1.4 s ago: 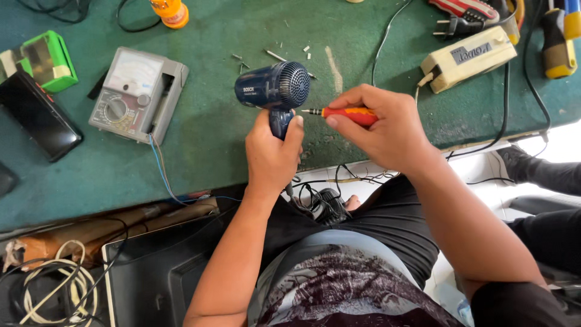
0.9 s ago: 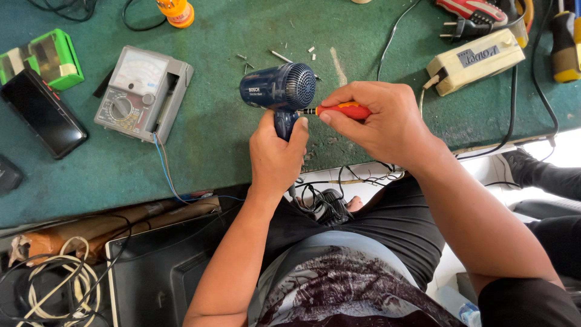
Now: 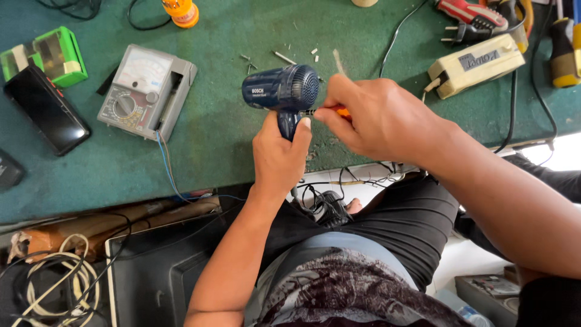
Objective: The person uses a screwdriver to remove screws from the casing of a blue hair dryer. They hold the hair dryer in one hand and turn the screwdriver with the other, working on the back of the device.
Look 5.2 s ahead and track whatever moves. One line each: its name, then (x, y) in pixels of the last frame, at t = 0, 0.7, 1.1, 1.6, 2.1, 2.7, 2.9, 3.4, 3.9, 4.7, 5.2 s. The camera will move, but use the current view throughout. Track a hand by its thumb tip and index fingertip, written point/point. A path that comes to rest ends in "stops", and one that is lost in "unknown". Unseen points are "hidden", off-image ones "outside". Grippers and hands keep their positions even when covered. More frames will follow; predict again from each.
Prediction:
dark blue Bosch hair dryer: (284, 93) (283, 91) (278, 90) (274, 90) (262, 98) (267, 60) (238, 20) outside (259, 3) (271, 8) (272, 9)
red-orange precision screwdriver: (336, 112) (312, 111) (333, 118) (328, 122) (324, 126) (324, 115) (336, 84) outside outside (322, 3) (318, 7)
left hand: (304, 121)/(290, 132) (306, 117)/(292, 128) (302, 116)/(295, 123) (297, 113)/(296, 125) (286, 124)/(283, 117) (300, 96)/(289, 87) (273, 51)/(269, 50) (267, 12)/(271, 12) (275, 32)/(283, 29) (286, 36)/(291, 46) (289, 37)/(289, 52)
right hand: (326, 113)/(336, 109) (328, 114)/(333, 119) (328, 128)/(326, 117) (311, 116)/(312, 118) (312, 123)/(318, 124) (313, 116)/(313, 104) (324, 101)/(333, 80) (308, 11)/outside outside (315, 24)/outside (312, 24)/outside

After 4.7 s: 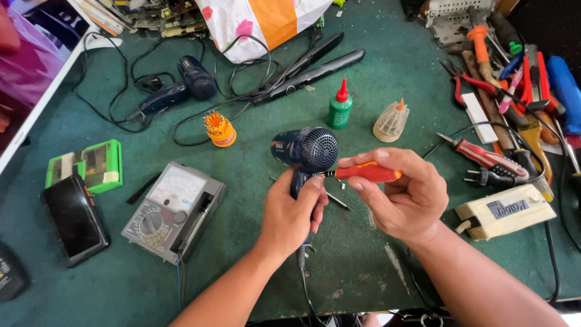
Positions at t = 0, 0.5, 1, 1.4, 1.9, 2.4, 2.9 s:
red-orange precision screwdriver: (361, 172) (357, 173) (354, 176) (350, 174) (341, 171) (347, 173) (350, 174)
right hand: (352, 184)/(379, 158) (349, 183)/(373, 160) (346, 186)/(369, 165) (343, 182)/(362, 156) (356, 179)/(364, 151) (351, 181)/(376, 163) (360, 180)/(379, 167)

